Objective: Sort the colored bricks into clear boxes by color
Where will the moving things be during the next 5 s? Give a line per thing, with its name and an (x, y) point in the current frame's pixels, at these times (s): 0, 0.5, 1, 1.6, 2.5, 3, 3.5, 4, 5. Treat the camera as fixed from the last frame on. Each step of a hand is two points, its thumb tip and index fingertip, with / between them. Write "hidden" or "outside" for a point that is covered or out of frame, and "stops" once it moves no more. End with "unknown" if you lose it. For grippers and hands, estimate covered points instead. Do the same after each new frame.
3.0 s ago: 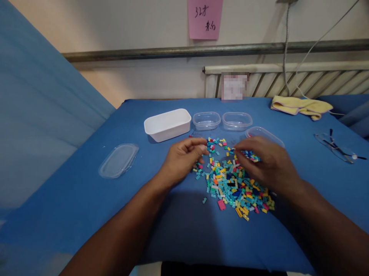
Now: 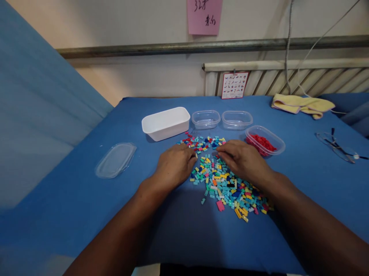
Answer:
left hand: (196, 157)/(194, 159) (194, 160)/(195, 158) (197, 161)/(196, 160) (196, 163)/(198, 164) (218, 165)/(215, 159) (212, 152)/(210, 148) (186, 140)/(189, 138) (193, 148)/(196, 147) (185, 149)/(187, 148)
right hand: (220, 154)/(217, 153) (223, 160)/(220, 162) (221, 161)/(221, 162) (225, 162)/(219, 161) (219, 171)/(211, 170) (229, 159)/(224, 159) (266, 131)/(264, 129) (268, 130)/(265, 129) (254, 141)/(253, 143)

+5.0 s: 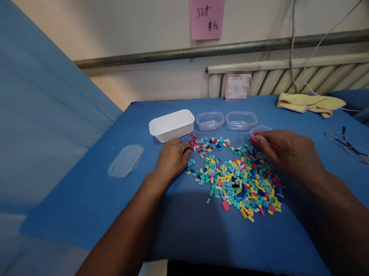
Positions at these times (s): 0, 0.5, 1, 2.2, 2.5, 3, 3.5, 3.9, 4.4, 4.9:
small red brick: hidden hidden hidden hidden (217, 160) (224, 163) (268, 127) hidden hidden hidden
small red brick: hidden hidden hidden hidden hidden hidden hidden hidden (215, 157) (224, 163)
left hand: (189, 150)/(192, 148) (193, 155)/(194, 155) (183, 156)/(190, 149) (191, 157)/(194, 157) (217, 164)/(213, 164) (226, 168)/(222, 167) (194, 149)/(196, 148) (200, 151)/(200, 150) (215, 155)/(213, 161) (224, 165)/(221, 165)
right hand: (258, 141)/(257, 143) (226, 174)/(226, 177) (226, 175)/(227, 176) (225, 175)/(226, 178) (224, 176)/(220, 166) (224, 175)/(224, 171) (271, 132)/(269, 127) (271, 134)/(269, 130) (236, 158)/(230, 150) (225, 168)/(222, 164)

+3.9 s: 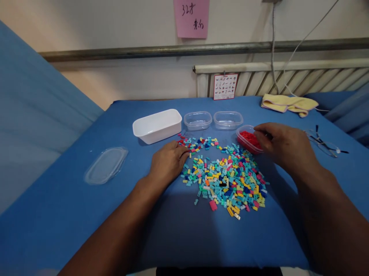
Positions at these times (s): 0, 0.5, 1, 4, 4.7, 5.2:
small red brick: hidden (202, 158) (211, 164) hidden hidden hidden
left hand: (188, 153)/(188, 152) (202, 157)/(200, 163) (211, 166)/(208, 166) unknown
right hand: (255, 134)/(253, 131) (222, 159)/(216, 151) (212, 169)/(208, 166) (211, 173)/(209, 159) (212, 164)/(210, 153) (212, 164)/(212, 164)

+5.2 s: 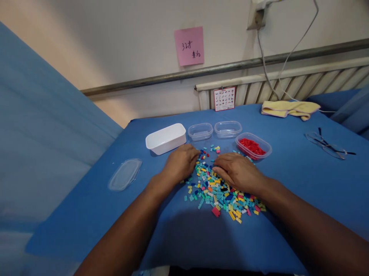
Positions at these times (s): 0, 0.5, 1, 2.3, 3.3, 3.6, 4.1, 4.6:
small red brick: (207, 155) (207, 155) (207, 155) (214, 154) (211, 162) (211, 164) (212, 162) hidden
left hand: (197, 156)/(201, 155) (202, 157)/(205, 155) (202, 156)/(203, 157) (212, 156)/(214, 157) (213, 162)/(211, 161) (213, 162)/(212, 163) (215, 162)/(212, 162) (179, 149)/(182, 148)
right hand: (213, 170)/(215, 169) (215, 169)/(218, 171) (215, 170)/(218, 171) (219, 165)/(214, 160) (214, 166)/(213, 166) (214, 167)/(212, 167) (214, 166)/(211, 166) (250, 142)/(249, 140)

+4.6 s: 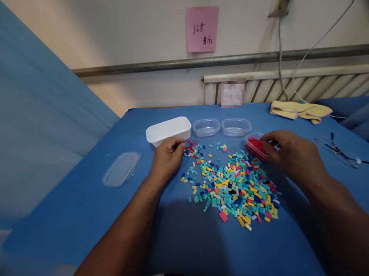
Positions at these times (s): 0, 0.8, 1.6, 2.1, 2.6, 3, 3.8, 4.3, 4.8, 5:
left hand: (184, 144)/(188, 143) (207, 158)/(209, 160) (203, 153)/(201, 143) (225, 183)/(224, 164) (188, 151)/(197, 149) (184, 153)/(188, 153) (203, 158)/(202, 159) (223, 162)/(220, 162) (225, 168)/(223, 163) (225, 169)/(222, 164)
right hand: (263, 142)/(262, 140) (231, 169)/(226, 164) (228, 175)/(221, 173) (231, 170)/(224, 168) (231, 172)/(224, 170) (231, 173)/(224, 171) (226, 173)/(220, 170) (225, 170)/(219, 164) (226, 172)/(222, 169) (226, 173)/(223, 171)

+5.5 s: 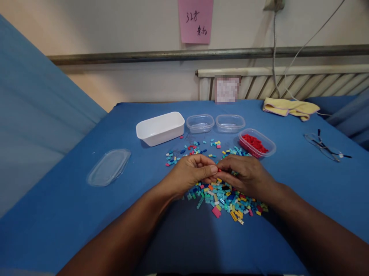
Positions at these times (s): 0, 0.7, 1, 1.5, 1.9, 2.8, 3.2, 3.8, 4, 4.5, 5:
small red brick: (219, 169) (216, 161) (216, 164) (216, 165) hidden hidden hidden hidden hidden hidden hidden
left hand: (221, 169)/(215, 169) (218, 163)/(213, 164) (220, 165)/(213, 164) (222, 167)/(216, 166) (180, 139)/(181, 137) (192, 154)/(196, 149) (191, 155)/(193, 147) (190, 157)/(193, 155) (191, 157)/(196, 152) (192, 158)/(196, 155) (190, 149)/(193, 146)
right hand: (216, 175)/(216, 172) (219, 167)/(214, 164) (219, 170)/(214, 168) (220, 171)/(215, 171) (263, 138)/(260, 134) (267, 137)/(263, 134) (265, 138)/(261, 134) (266, 139)/(262, 133) (267, 138)/(262, 133) (260, 139)/(256, 134) (252, 143)/(247, 138)

